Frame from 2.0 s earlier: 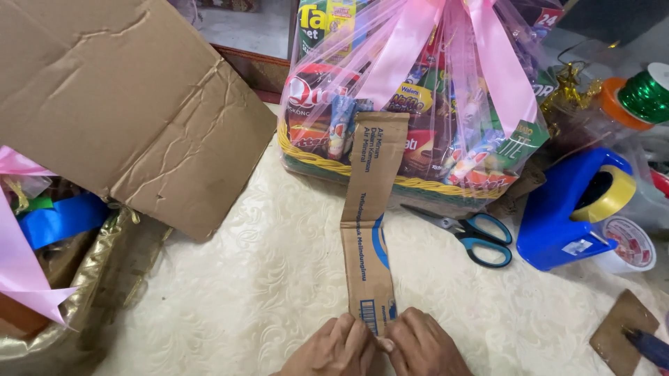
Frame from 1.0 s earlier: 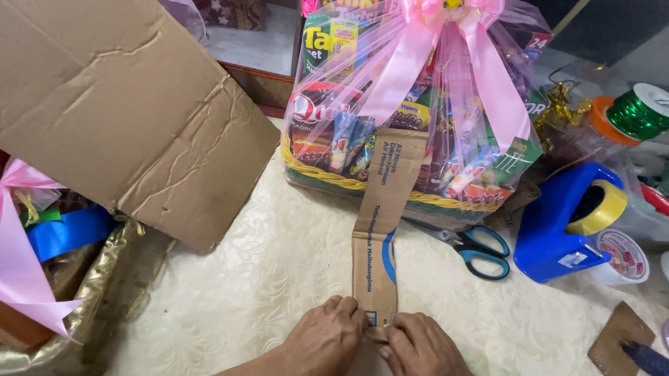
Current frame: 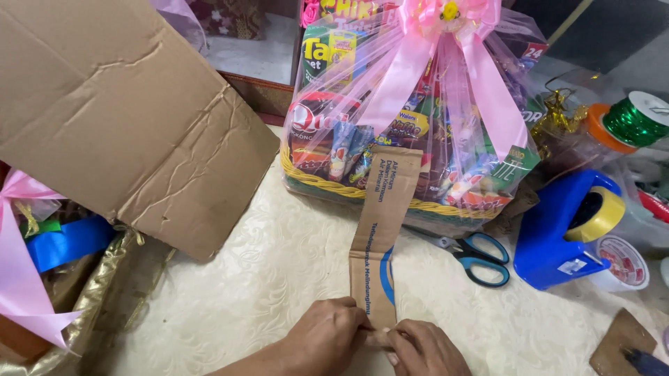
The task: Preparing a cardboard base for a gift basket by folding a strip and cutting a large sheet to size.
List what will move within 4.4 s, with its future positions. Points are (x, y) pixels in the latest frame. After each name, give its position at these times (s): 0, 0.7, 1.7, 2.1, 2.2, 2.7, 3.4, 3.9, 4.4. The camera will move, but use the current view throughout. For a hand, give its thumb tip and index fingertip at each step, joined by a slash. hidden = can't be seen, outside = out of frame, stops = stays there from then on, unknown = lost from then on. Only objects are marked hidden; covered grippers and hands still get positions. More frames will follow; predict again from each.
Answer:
brown printed cardboard strip: (376, 245) (374, 242) (367, 248) (367, 247) (367, 247) (365, 248) (358, 237) (358, 270) (354, 265)
left hand: (365, 331)/(367, 330) (367, 327)/(365, 318) (372, 323)/(364, 336) (383, 329)/(373, 319) (384, 332)/(376, 316) (376, 336)/(371, 306) (359, 310)/(359, 307) (376, 335)/(365, 354) (364, 326)/(364, 318)
right hand: (396, 347)/(386, 337) (386, 331)/(386, 326) (379, 354)/(385, 336) (384, 345)/(384, 319) (387, 340)/(385, 317) (380, 330)/(377, 293) (373, 311)/(360, 277) unknown

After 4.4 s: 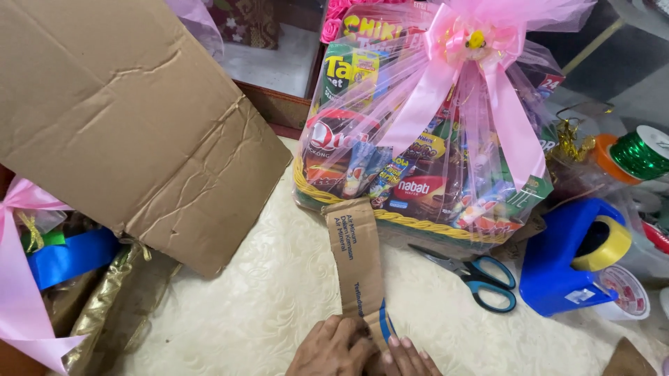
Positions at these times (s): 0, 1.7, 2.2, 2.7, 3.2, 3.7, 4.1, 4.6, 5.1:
brown printed cardboard strip: (360, 284) (344, 295) (339, 276) (336, 266) (345, 277) (345, 275) (352, 308) (348, 301) (333, 289)
left hand: (370, 350)/(370, 341) (368, 344)/(350, 332) (352, 306)/(348, 298) (339, 308)/(339, 293) (342, 301)/(335, 294) (342, 295)/(333, 289) (348, 335)/(335, 331) (334, 308)/(325, 300) (311, 275)/(316, 258)
right hand: (382, 373)/(385, 350) (376, 366)/(378, 340) (356, 339)/(359, 296) (346, 299)/(338, 263) (364, 345)/(364, 301) (353, 351)/(361, 297) (360, 358)/(368, 331) (352, 342)/(358, 302) (341, 286)/(333, 260)

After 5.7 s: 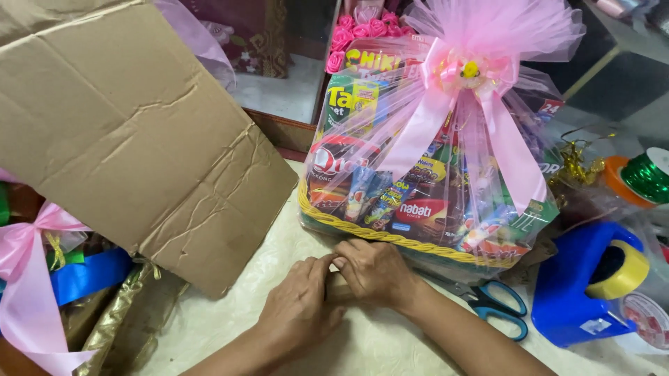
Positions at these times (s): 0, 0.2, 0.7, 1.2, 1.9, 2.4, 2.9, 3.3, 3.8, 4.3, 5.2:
brown printed cardboard strip: (339, 288) (342, 282) (412, 239) (396, 241) (393, 260) (395, 262) (410, 294) (407, 305) (398, 327) (395, 337) (395, 353)
blue and black scissors: (478, 300) (478, 300) (478, 300) (478, 300) (478, 300) (478, 300) (481, 304) (507, 325) (473, 326) (427, 338) (421, 348)
left hand: (342, 312)/(336, 259) (340, 297)/(333, 266) (394, 225)/(400, 214) (436, 261)/(429, 198) (406, 276)/(397, 264) (413, 276)/(397, 270) (421, 330)/(418, 324) (406, 348)/(415, 338) (385, 365)/(387, 350) (378, 372)/(378, 369) outside
right hand: (338, 259)/(339, 258) (347, 256)/(341, 254) (419, 219)/(391, 221) (422, 231)/(406, 221) (416, 279)/(435, 200) (497, 264)/(486, 228) (499, 326)/(497, 298) (516, 350)/(525, 323) (467, 363)/(464, 339) (432, 367)/(443, 336) outside/(432, 318)

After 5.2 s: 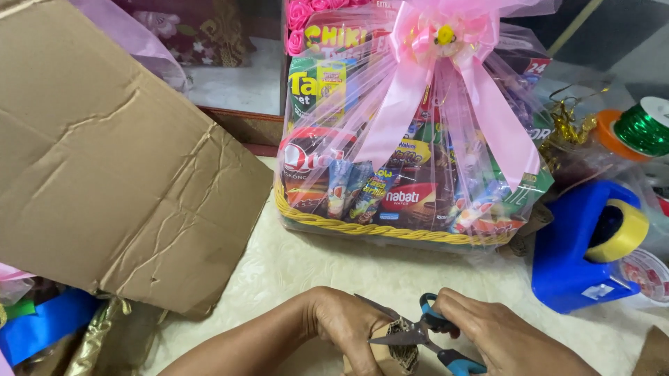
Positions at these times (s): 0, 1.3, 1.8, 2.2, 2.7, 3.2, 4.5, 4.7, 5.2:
brown printed cardboard strip: (391, 350) outside outside outside (416, 344) (387, 305) (377, 302) (384, 309) (388, 311)
blue and black scissors: (420, 334) (426, 370) outside outside (502, 313) (525, 325) stops
tiny cardboard scrap: hidden hidden hidden (447, 296) (447, 296) (447, 296) (565, 308) (660, 319) hidden
left hand: outside outside outside outside outside/(403, 375) (393, 323)/(387, 312) (387, 318)/(382, 298) (388, 323)/(386, 306) (392, 329)/(390, 312)
right hand: outside/(429, 300) outside outside outside (485, 336)/(541, 340) (507, 345)/(560, 356) (559, 311)/(561, 313) (668, 330)/(668, 326) outside/(429, 310)

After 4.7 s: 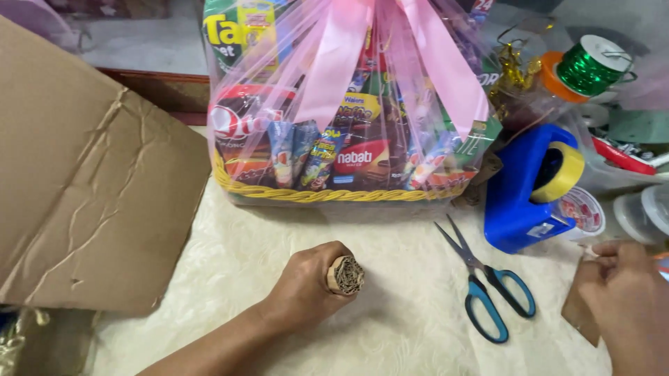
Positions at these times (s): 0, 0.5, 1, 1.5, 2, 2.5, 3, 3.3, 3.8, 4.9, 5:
brown printed cardboard strip: (344, 276) (347, 278) (339, 259) (337, 260) (332, 245) (356, 265) (362, 269) (362, 269) (361, 266) (351, 257) (353, 262)
blue and black scissors: (477, 270) (477, 270) (477, 270) (473, 270) (476, 273) (492, 267) (425, 290) (423, 293) (413, 278) (435, 276) (424, 280)
left hand: (350, 289)/(346, 272) (353, 294)/(349, 278) (354, 274)/(339, 270) (347, 245)/(349, 250) (336, 233)/(355, 238) (372, 286)/(354, 250) (375, 293)/(357, 252) (374, 289)/(349, 258) (375, 291)/(347, 250) (363, 273)/(342, 245) (365, 278)/(341, 251)
right hand: (595, 259)/(594, 255) (366, 344)/(380, 274) (413, 274)/(411, 246) (483, 304)/(501, 274) (484, 298)/(505, 284) (494, 295)/(518, 281) (442, 324)/(455, 286) (440, 328)/(444, 298) (436, 311)/(445, 278) (438, 278)/(427, 296) (422, 303)/(419, 302)

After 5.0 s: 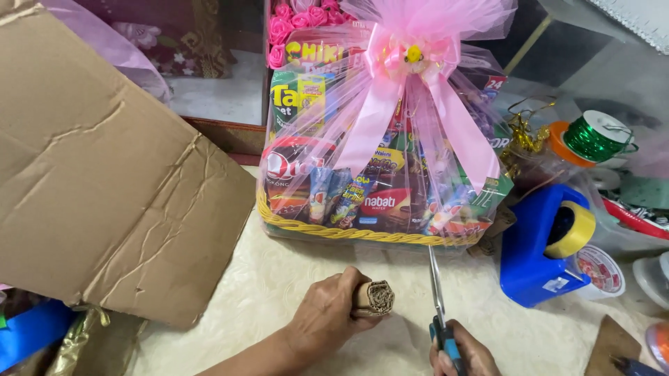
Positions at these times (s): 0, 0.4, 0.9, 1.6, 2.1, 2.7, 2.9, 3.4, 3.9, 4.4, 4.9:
brown printed cardboard strip: (373, 299) (375, 305) (376, 308) (367, 289) (369, 297) (373, 305) (374, 304) (376, 315) (386, 336) (383, 340) (381, 351)
blue and black scissors: (441, 324) (450, 326) (426, 318) (406, 320) (403, 325) (406, 333) (409, 336) (413, 342) (423, 352) (428, 360) (427, 366)
left hand: (384, 316)/(363, 287) (386, 327)/(355, 294) (383, 325)/(372, 297) (364, 293)/(361, 275) (361, 298)/(365, 281) (375, 310)/(363, 292) (376, 310)/(365, 293) (382, 324)/(375, 302) (395, 351)/(392, 333) (404, 366)/(402, 352) outside/(399, 365)
right hand: (438, 348)/(436, 348) (449, 357)/(418, 336) (429, 356)/(399, 327) (395, 345)/(412, 341) (385, 357)/(417, 349) (386, 357)/(406, 347) (390, 357)/(405, 344) (388, 355)/(413, 357) (395, 370)/(437, 365) (422, 373)/outside outside

